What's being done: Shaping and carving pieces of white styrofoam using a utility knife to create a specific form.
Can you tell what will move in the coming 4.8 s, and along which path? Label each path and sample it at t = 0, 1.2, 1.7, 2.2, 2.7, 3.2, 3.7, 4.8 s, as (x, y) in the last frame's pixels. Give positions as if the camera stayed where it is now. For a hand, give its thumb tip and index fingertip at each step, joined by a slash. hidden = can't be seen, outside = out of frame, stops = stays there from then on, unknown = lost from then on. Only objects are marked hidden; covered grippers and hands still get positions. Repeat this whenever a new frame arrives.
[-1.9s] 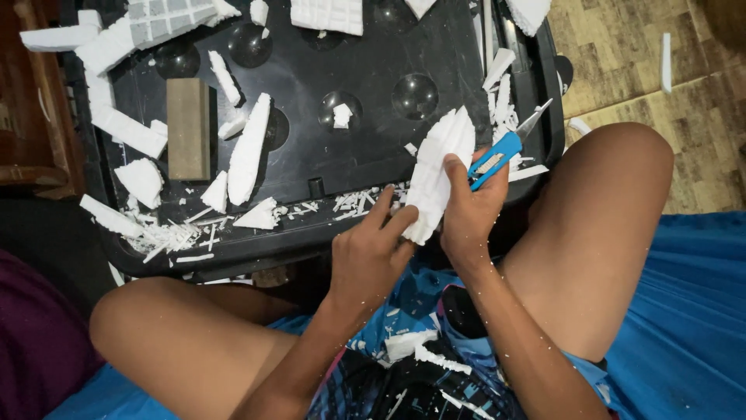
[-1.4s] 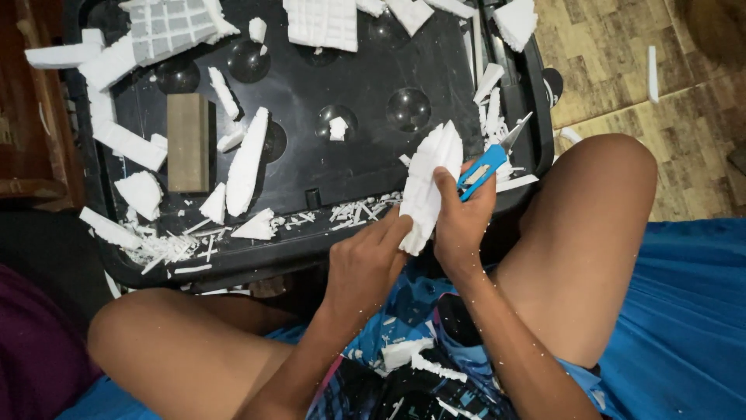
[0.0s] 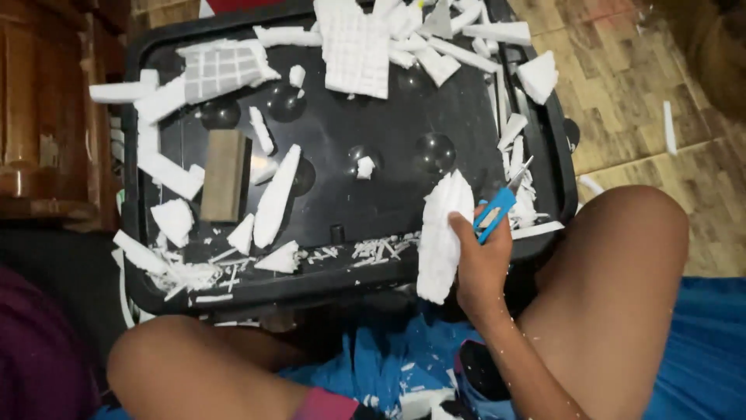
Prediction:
blue utility knife: (498, 210) (493, 207) (482, 206) (471, 219) (481, 221) (490, 219) (472, 221) (447, 229)
leaf-shaped styrofoam piece: (443, 237) (440, 235) (430, 234) (422, 242) (431, 240) (439, 235) (426, 237) (410, 251)
right hand: (456, 215)/(472, 216) (452, 214)/(467, 217) (443, 214)/(460, 216) (435, 229)/(447, 227) (439, 227)/(458, 230) (447, 223)/(467, 228) (432, 225)/(452, 225) (415, 243)/(426, 232)

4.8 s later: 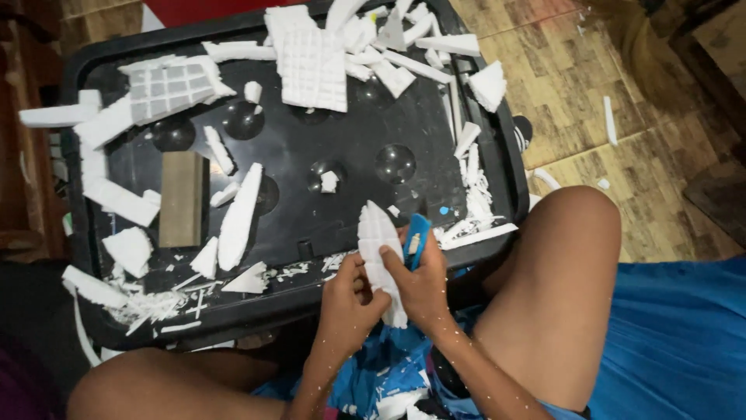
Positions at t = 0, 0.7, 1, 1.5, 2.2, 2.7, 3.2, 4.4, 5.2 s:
left hand: (378, 294)/(373, 265) (374, 284)/(369, 261) (372, 281)/(367, 267) (377, 275)/(370, 283) (371, 273)/(367, 288) (374, 279)/(374, 281) (372, 284)/(370, 285) (370, 293)/(364, 265) (361, 278)/(351, 253)

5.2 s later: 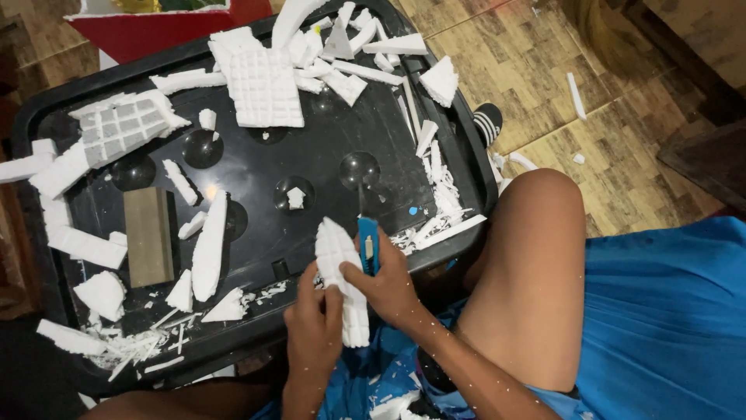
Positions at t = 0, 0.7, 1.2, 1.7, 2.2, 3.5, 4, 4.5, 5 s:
blue utility knife: (368, 241) (366, 245) (356, 249) (333, 288) (378, 238) (383, 238) (380, 235) (377, 229) (372, 232)
leaf-shaped styrofoam piece: (342, 281) (342, 294) (338, 299) (345, 345) (352, 287) (281, 346) (212, 159) stops
rectangular styrofoam block: (59, 170) (59, 170) (59, 170) (59, 170) (59, 170) (59, 170) (59, 170) (85, 148) (202, 210)
left hand: (332, 291)/(320, 267) (328, 281)/(321, 278) (321, 290)/(304, 268) (283, 274)/(284, 280) (344, 294)/(339, 269) (306, 309)/(305, 293) (131, 199)/(131, 194) (100, 175)/(68, 153) (216, 219)/(189, 196)
right hand: (346, 270)/(355, 256) (344, 274)/(354, 259) (337, 282)/(345, 265) (331, 322)/(327, 297) (351, 261)/(362, 253) (365, 245)/(366, 244) (365, 242)/(364, 241) (361, 239)/(361, 240) (358, 245)/(357, 247)

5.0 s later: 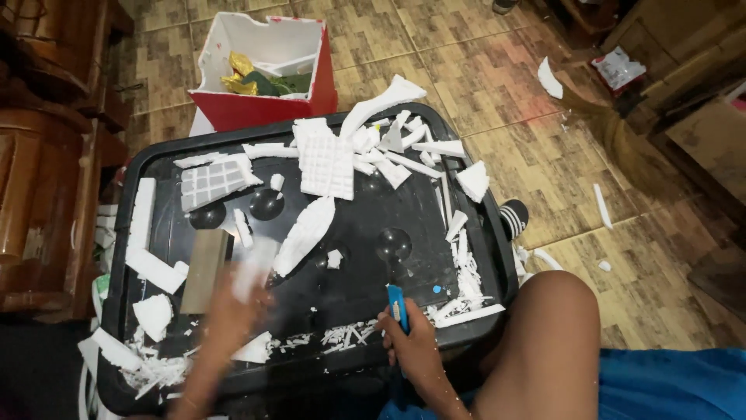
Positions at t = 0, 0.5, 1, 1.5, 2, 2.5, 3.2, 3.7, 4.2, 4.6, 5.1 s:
blue utility knife: (397, 308) (418, 301) (456, 289) (433, 292) (420, 299) (412, 307) (386, 319) stops
rectangular styrofoam block: (254, 268) (373, 333) (361, 275) (296, 269) (379, 322) (366, 318) (359, 320) stops
left hand: (262, 277)/(243, 254) (374, 333)/(375, 321) (362, 279)/(361, 265) (298, 269)/(291, 279) (377, 317)/(365, 282) (364, 307)/(352, 287) (366, 317)/(348, 286) (367, 317)/(351, 288) (363, 316)/(349, 287) (362, 318)/(349, 295) (358, 314)/(345, 296)
right hand: (383, 318)/(382, 320) (416, 295)/(404, 300) (455, 279)/(444, 284) (429, 284)/(419, 289) (414, 293)/(404, 300) (407, 302)/(400, 301) (388, 333)/(381, 304) stops

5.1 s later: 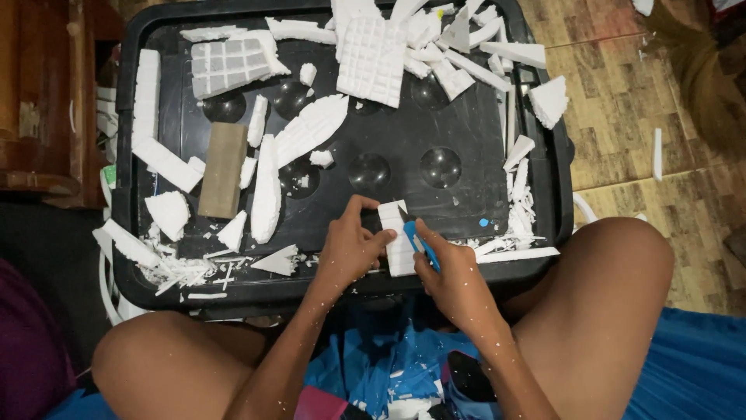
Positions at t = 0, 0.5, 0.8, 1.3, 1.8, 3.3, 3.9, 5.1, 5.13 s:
blue utility knife: (420, 241) (420, 259) (424, 276) (431, 313) (432, 261) (411, 248) (413, 245) (412, 235) (413, 235)
left hand: (390, 233)/(376, 212) (386, 233)/(374, 208) (387, 233)/(374, 208) (386, 234)/(375, 206) (392, 234)/(378, 207) (387, 223)/(385, 209) (392, 220)/(391, 208) (394, 218)/(393, 202) (394, 218)/(394, 201)
right hand: (420, 256)/(420, 223) (422, 283)/(422, 246) (427, 301)/(425, 265) (434, 340)/(430, 296) (437, 297)/(434, 248) (419, 281)/(417, 240) (420, 280)/(418, 239) (421, 277)/(422, 235) (421, 277)/(423, 235)

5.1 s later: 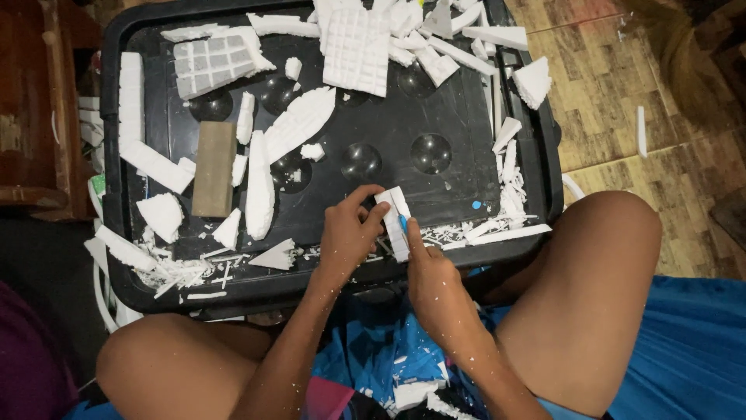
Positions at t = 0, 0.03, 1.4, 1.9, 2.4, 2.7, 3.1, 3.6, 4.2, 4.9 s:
blue utility knife: (404, 224) (405, 225) (405, 231) (410, 243) (428, 285) (469, 272) (416, 218) (421, 239) (470, 292) (402, 213)
right hand: (416, 265)/(414, 224) (416, 266)/(415, 224) (418, 278)/(413, 230) (423, 294)/(421, 240) (447, 339)/(443, 281) (480, 313)/(475, 261) (428, 237)/(419, 207) (437, 263)/(428, 230) (484, 329)/(474, 278) (410, 247)/(411, 207)

